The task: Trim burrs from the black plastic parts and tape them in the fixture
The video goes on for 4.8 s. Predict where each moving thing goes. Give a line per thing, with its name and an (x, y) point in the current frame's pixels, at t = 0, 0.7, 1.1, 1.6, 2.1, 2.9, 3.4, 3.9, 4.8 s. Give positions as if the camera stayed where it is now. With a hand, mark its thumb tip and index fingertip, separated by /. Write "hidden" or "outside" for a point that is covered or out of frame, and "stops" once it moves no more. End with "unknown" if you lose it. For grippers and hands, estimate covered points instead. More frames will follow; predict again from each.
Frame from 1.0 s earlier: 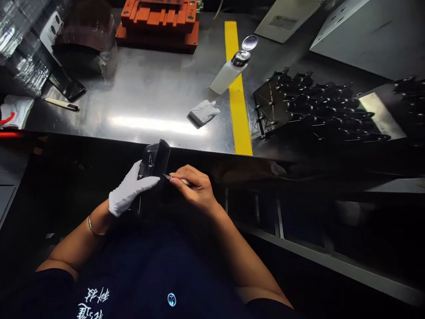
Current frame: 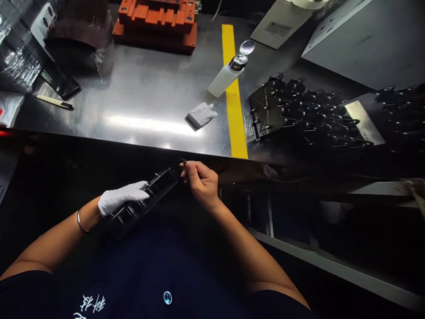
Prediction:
black plastic housing: (146, 197) (158, 181) (160, 186) (157, 187) (163, 206) (154, 199) (153, 199) (155, 186) (147, 189)
slim trimming knife: (185, 168) (188, 184) (190, 189) (190, 199) (193, 189) (187, 198) (183, 196) (180, 183) (173, 186)
left hand: (149, 194)/(156, 197) (156, 200)/(147, 168) (157, 203)/(149, 175) (158, 201)/(148, 178) (154, 200)/(148, 202) (151, 202)/(156, 188) (151, 199)/(156, 187) (137, 180)/(132, 156) (146, 187)/(153, 184)
right hand: (185, 166)/(177, 171) (175, 189)/(180, 186) (174, 200)/(191, 199) (181, 203)/(192, 203) (187, 188)/(187, 197) (174, 221)/(185, 202) (169, 211)/(185, 203) (169, 188)/(181, 196) (173, 184)/(172, 185)

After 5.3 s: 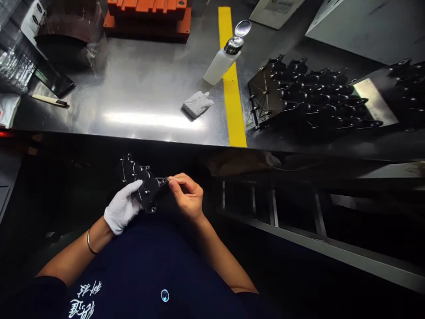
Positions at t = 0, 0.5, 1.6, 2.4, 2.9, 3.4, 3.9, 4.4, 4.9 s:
black plastic housing: (141, 183) (139, 180) (152, 171) (134, 177) (138, 183) (140, 183) (146, 188) (138, 177) (142, 178)
slim trimming knife: (170, 180) (171, 209) (202, 176) (187, 179) (171, 197) (170, 179) (185, 173) (174, 169) (166, 176)
left hand: (143, 184)/(149, 183) (144, 195)/(149, 184) unknown
right hand: (169, 181)/(167, 183) (160, 224)/(177, 214) (176, 181)/(177, 164) (171, 174)/(173, 182) (159, 214)/(174, 203) (169, 182)/(170, 187) (169, 180)/(177, 187) (174, 167)/(167, 178) (168, 173)/(160, 181)

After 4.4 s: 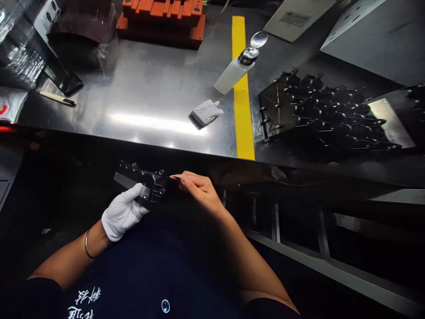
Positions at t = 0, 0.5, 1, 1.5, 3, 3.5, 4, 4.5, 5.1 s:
black plastic housing: (141, 183) (145, 184) (144, 185) (143, 186) (126, 182) (127, 181) (133, 186) (140, 189) (141, 190)
slim trimming knife: (179, 178) (171, 185) (174, 192) (177, 193) (169, 194) (172, 193) (187, 207) (189, 197) (187, 197)
left hand: (139, 186)/(142, 182) (143, 185)/(149, 181) (140, 187)/(144, 183) (145, 190)/(152, 186) (147, 198)/(143, 194) (145, 190)/(145, 184) (149, 195)/(148, 194) (151, 195)/(155, 192) (152, 196)/(156, 193)
right hand: (180, 177)/(172, 187) (173, 183)/(164, 189) (175, 194)/(166, 193) (174, 195)/(165, 193) (166, 193)/(164, 205) (171, 193)/(166, 197) (164, 210)/(173, 220) (167, 207)/(176, 211) (167, 209)/(176, 213)

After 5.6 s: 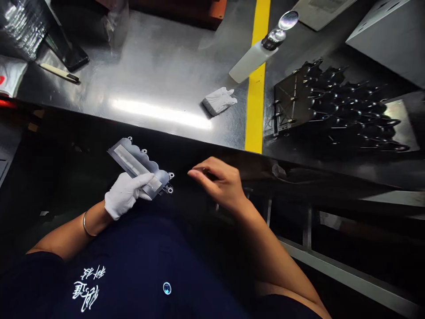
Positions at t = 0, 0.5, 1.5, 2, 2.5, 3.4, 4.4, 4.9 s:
black plastic housing: (140, 167) (119, 146) (151, 172) (155, 180) (152, 187) (157, 197) (158, 195) (159, 194)
slim trimming knife: (207, 174) (180, 164) (190, 187) (198, 199) (193, 173) (175, 184) (176, 189) (178, 186)
cloth-wrapped wiping block: (218, 101) (165, 147) (215, 111) stops
left hand: (155, 174)/(158, 170) (150, 167)/(148, 154) (147, 170)/(157, 172) (151, 172)/(155, 179) (156, 163)/(154, 173) (161, 176)/(156, 184) (165, 177)/(155, 186) (163, 173)/(153, 182)
right hand: (192, 172)/(193, 171) (172, 150)/(172, 132) (173, 192)/(172, 170) (173, 196)/(169, 176) (178, 173)/(173, 165) (174, 184)/(176, 198) (175, 189)/(177, 202) (180, 187)/(175, 197)

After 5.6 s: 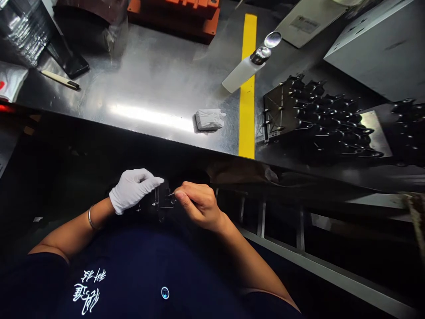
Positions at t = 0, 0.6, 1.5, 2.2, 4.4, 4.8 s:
black plastic housing: (157, 199) (160, 205) (158, 195) (147, 191) (127, 51) (126, 59)
slim trimming knife: (176, 193) (179, 204) (177, 193) (182, 180) hidden (237, 156)
left hand: (163, 178)/(154, 188) (168, 186)/(156, 193) (161, 171)/(153, 184) (158, 159)/(153, 178) (161, 94)/(155, 64) unknown
right hand: (178, 193)/(175, 204) (171, 225)/(183, 214) (170, 199)/(182, 200) (178, 179)/(175, 184) unknown

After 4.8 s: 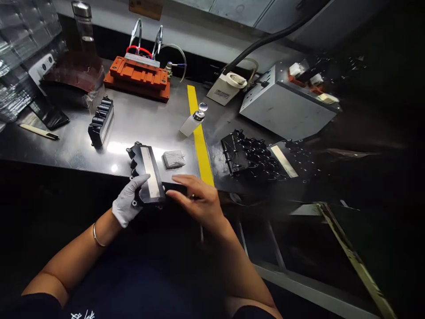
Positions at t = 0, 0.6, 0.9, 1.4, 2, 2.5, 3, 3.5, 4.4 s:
slim trimming knife: (193, 197) (177, 166) (159, 182) (166, 168) (168, 169) (188, 153) (171, 174) (175, 170) (178, 182)
cloth-wrapped wiping block: (173, 159) (168, 160) (146, 175) (157, 159) (158, 160) (179, 158) stops
right hand: (169, 189)/(169, 176) (160, 166)/(162, 157) (148, 176)/(146, 165) (149, 178)/(150, 166) (154, 170)/(155, 161) (184, 154)/(186, 150) (158, 166)/(160, 171) (158, 164)/(161, 169) (159, 179)/(164, 183)

